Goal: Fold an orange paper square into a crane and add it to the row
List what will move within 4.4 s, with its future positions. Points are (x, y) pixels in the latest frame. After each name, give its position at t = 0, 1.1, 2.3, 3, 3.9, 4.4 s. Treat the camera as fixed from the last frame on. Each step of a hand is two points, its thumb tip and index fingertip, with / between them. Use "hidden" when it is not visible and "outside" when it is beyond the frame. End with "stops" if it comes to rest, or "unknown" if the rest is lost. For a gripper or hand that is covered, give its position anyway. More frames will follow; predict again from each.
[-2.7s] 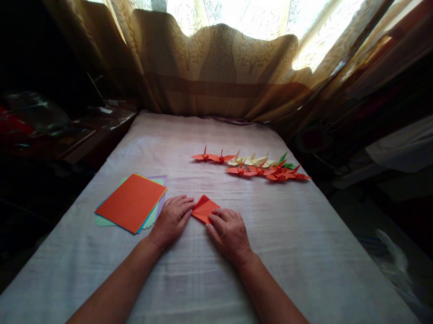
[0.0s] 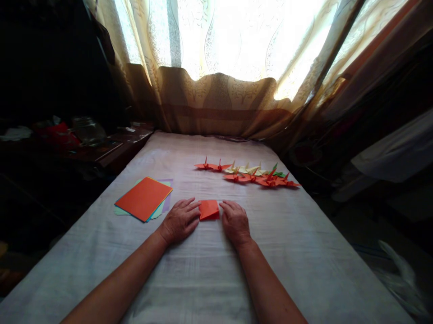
left hand: (196, 221)/(201, 218) (196, 218)/(202, 216) (205, 220)/(208, 213) (201, 214)/(205, 215) (201, 217)/(205, 217) (195, 209)/(200, 206)
right hand: (227, 211)/(218, 205) (221, 217)/(215, 214) (215, 213)/(211, 212) (217, 210)/(213, 205) (212, 215)/(210, 213) (216, 211)/(213, 213)

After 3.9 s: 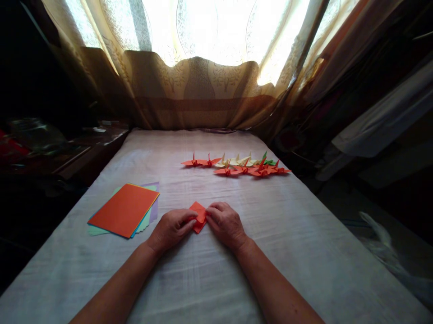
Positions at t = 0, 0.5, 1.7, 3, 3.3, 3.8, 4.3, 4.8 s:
folded orange origami paper: (198, 217) (198, 216) (199, 207) (199, 213) (201, 215) stops
left hand: (195, 221)/(199, 219) (187, 212)/(192, 209) (188, 198)/(188, 202) (189, 199)/(193, 204) (195, 205)/(198, 201) (195, 203)/(202, 204) (201, 212)/(201, 203) (199, 211)/(201, 203)
right hand: (207, 216)/(205, 214) (211, 211)/(208, 213) (201, 195)/(203, 197) (206, 195)/(203, 202) (205, 198)/(199, 196) (204, 199)/(199, 200) (204, 200)/(199, 200) (204, 210)/(199, 195)

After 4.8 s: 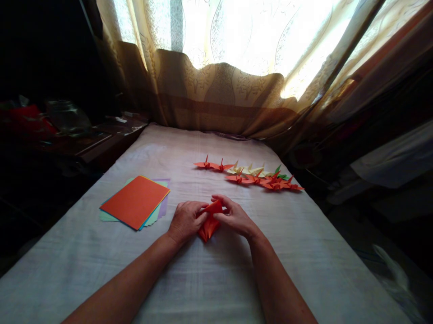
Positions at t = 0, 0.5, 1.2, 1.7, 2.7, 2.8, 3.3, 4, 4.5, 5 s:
left hand: (207, 215)/(210, 208) (204, 210)/(210, 208) (204, 208)/(210, 206) (203, 206)/(210, 205) (204, 209)/(210, 205) (204, 206)/(208, 206) (204, 203)/(205, 206) (206, 208)/(206, 205) (199, 216)/(208, 206) (199, 227)/(197, 202)
right hand: (213, 215)/(209, 199) (211, 202)/(210, 202) (212, 216)/(209, 210) (212, 211)/(208, 204) (213, 210)/(207, 207) (213, 208)/(209, 208) (209, 205)/(207, 209) (208, 209)/(204, 209) (212, 220)/(208, 211) (205, 213)/(201, 212)

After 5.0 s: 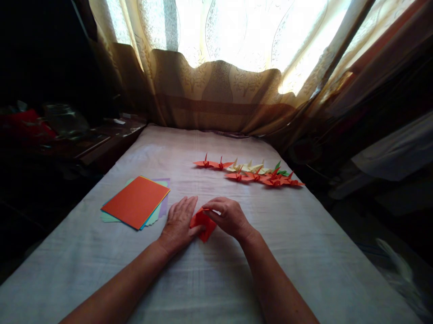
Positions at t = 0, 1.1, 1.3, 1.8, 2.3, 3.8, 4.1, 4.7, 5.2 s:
folded orange origami paper: (204, 223) (205, 216) (205, 216) (203, 215) (205, 214) (206, 215) (206, 216) (205, 207) (193, 203)
left hand: (199, 224)/(197, 200) (209, 258)/(212, 229) (210, 257)/(212, 229) (208, 258)/(213, 229) (210, 262)/(211, 229) (197, 235)/(203, 222) (203, 239)/(207, 217) (199, 215)/(203, 213) (182, 197)/(189, 201)
right hand: (205, 210)/(201, 210) (202, 200)/(202, 206) (203, 200)/(203, 205) (203, 200)/(204, 201) (205, 193)/(209, 188) (217, 190)/(216, 182) (225, 194)/(220, 189) (220, 193)/(217, 190) (204, 203)/(209, 182)

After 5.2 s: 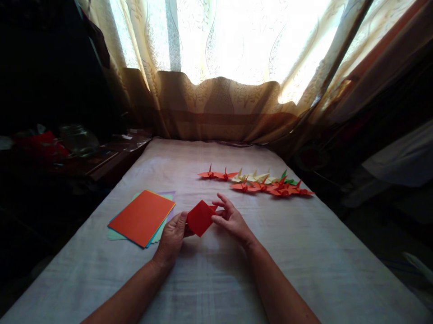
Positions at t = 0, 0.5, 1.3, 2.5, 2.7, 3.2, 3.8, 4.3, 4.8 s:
folded orange origami paper: (200, 218) (208, 225) (205, 224) (207, 227) stops
left hand: (188, 212)/(195, 215) (198, 228)/(196, 210) (197, 230)/(200, 226) (196, 238)/(201, 231) (196, 239)/(200, 235) (203, 241)/(206, 228) (201, 231)/(205, 229) (203, 231)/(205, 226) (200, 226)/(204, 224)
right hand: (211, 217)/(215, 194) (220, 217)/(215, 195) (213, 213)/(207, 199) (211, 226)/(205, 213) (217, 236)/(213, 218) (214, 248)/(212, 222) (215, 237)/(211, 228) (217, 224)/(212, 224) (214, 221)/(210, 220)

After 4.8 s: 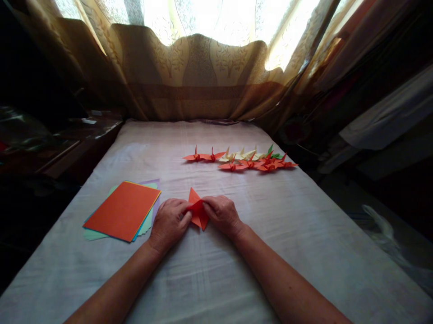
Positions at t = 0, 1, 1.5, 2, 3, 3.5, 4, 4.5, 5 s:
left hand: (189, 212)/(193, 210) (185, 203)/(190, 204) (191, 206)/(193, 203) (193, 205)/(192, 207) (191, 205)/(191, 208) (190, 204)/(190, 207) (190, 205)/(189, 207) (193, 203)/(189, 206) (194, 203)/(188, 206)
right hand: (203, 205)/(199, 204) (198, 198)/(202, 203) (200, 198)/(201, 204) (200, 198)/(196, 196) (198, 190)/(198, 196) (196, 210)/(197, 189) (210, 197)/(206, 198) (204, 199)/(201, 201) (202, 196)/(200, 197)

